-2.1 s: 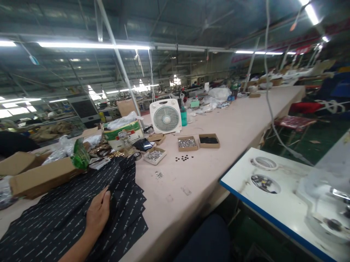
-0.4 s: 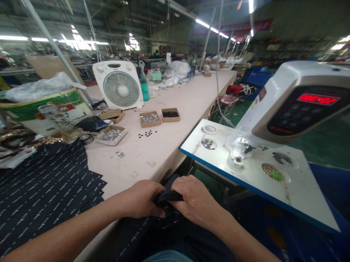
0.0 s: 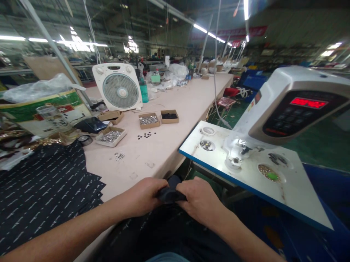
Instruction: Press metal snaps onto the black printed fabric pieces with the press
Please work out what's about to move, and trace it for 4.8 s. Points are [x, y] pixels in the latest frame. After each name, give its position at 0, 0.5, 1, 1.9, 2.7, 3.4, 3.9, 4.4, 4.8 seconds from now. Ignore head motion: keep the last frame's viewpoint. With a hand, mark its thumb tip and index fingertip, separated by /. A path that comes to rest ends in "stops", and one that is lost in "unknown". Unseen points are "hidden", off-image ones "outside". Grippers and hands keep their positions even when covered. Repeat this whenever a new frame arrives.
black printed fabric piece: [163, 226] [168, 228] [170, 224] [167, 221] [167, 199] [175, 205] [172, 230] [170, 227] [168, 225]
left hand: [164, 201]/[166, 201] [159, 204]/[168, 205] [173, 212]/[172, 213] [166, 214]/[172, 208] [164, 195]/[170, 192] [164, 200]/[168, 196] [175, 221]/[177, 218] [171, 218]/[172, 218] [170, 214]/[166, 218]
right hand: [177, 200]/[180, 200] [186, 212]/[178, 213] [179, 206]/[182, 213] [178, 204]/[170, 194] [179, 201]/[180, 178] [221, 199]/[217, 194] [174, 202]/[172, 198] [183, 214]/[178, 207] [174, 211]/[173, 209]

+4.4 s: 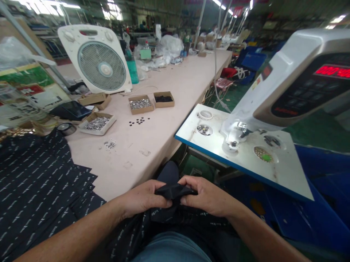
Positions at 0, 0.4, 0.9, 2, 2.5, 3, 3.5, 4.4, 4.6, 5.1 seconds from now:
black printed fabric piece: [170, 215] [167, 213] [169, 210] hidden hidden [182, 188] [180, 233] [183, 245] [182, 247] [184, 237]
small black metal snap cap: hidden hidden hidden hidden [150, 117] [152, 130] [181, 205] [187, 222] [185, 226] hidden
left hand: [171, 207]/[171, 205] [169, 202]/[165, 206] [163, 207]/[167, 203] unknown
right hand: [182, 201]/[177, 194] [173, 200]/[172, 197] [170, 194]/[175, 196] [151, 136]/[150, 135] [151, 117]/[150, 119] [152, 127]/[152, 129] [181, 208]/[183, 204] [190, 228]/[185, 219] [189, 229]/[182, 223] outside/[180, 216]

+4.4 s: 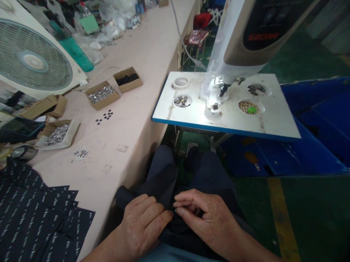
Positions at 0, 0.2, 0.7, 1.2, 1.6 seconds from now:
black printed fabric piece: [172, 231] [173, 232] [175, 220] [175, 209] [174, 205]
left hand: [163, 220]/[172, 216] [161, 220]/[171, 215] [162, 212]/[167, 213] [177, 217]/[171, 215] [177, 214]/[169, 212]
right hand: [179, 210]/[173, 204] [178, 211]/[170, 209] [173, 252]/[166, 203] [182, 212]/[170, 195] [178, 206]/[172, 192]

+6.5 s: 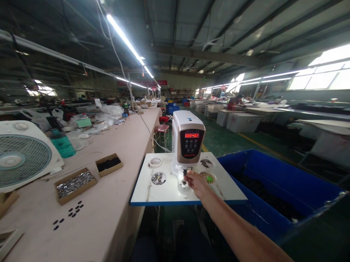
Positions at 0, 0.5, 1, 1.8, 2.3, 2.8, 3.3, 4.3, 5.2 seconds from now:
black printed fabric piece: hidden hidden [195, 248] [194, 220] [191, 202] [189, 199] [190, 199] [191, 203] [190, 204]
right hand: [185, 174]/[188, 173] [187, 173]/[189, 174] [191, 239]/[181, 210] [190, 204]/[191, 206] [188, 187]/[188, 192] [186, 178]/[187, 182] [186, 178]/[185, 180] [185, 176]/[184, 177] [186, 177]/[186, 176]

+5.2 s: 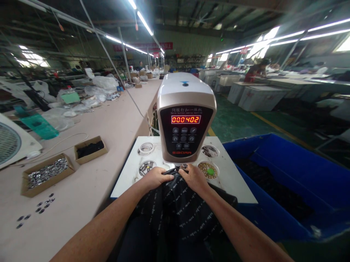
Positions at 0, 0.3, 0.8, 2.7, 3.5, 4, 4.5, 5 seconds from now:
black printed fabric piece: [180, 205] [181, 205] [181, 207] [296, 182] hidden hidden hidden hidden

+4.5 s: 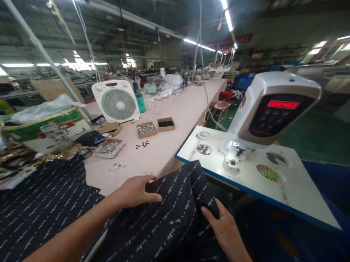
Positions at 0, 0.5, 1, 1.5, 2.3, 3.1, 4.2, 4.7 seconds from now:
black printed fabric piece: [164, 215] [180, 232] [180, 232] [181, 229] [184, 238] [178, 239] hidden hidden
left hand: [161, 197]/[155, 181] [181, 196]/[182, 200] [173, 195]/[175, 197] [183, 204]/[180, 205] [174, 219]/[173, 216] [177, 220]/[177, 220] unknown
right hand: [202, 204]/[202, 195] [186, 206]/[186, 199] [190, 211]/[193, 206] [195, 200]/[189, 201] [194, 222]/[195, 223] [183, 216]/[184, 218] [165, 169]/[162, 164] [150, 142]/[149, 143]

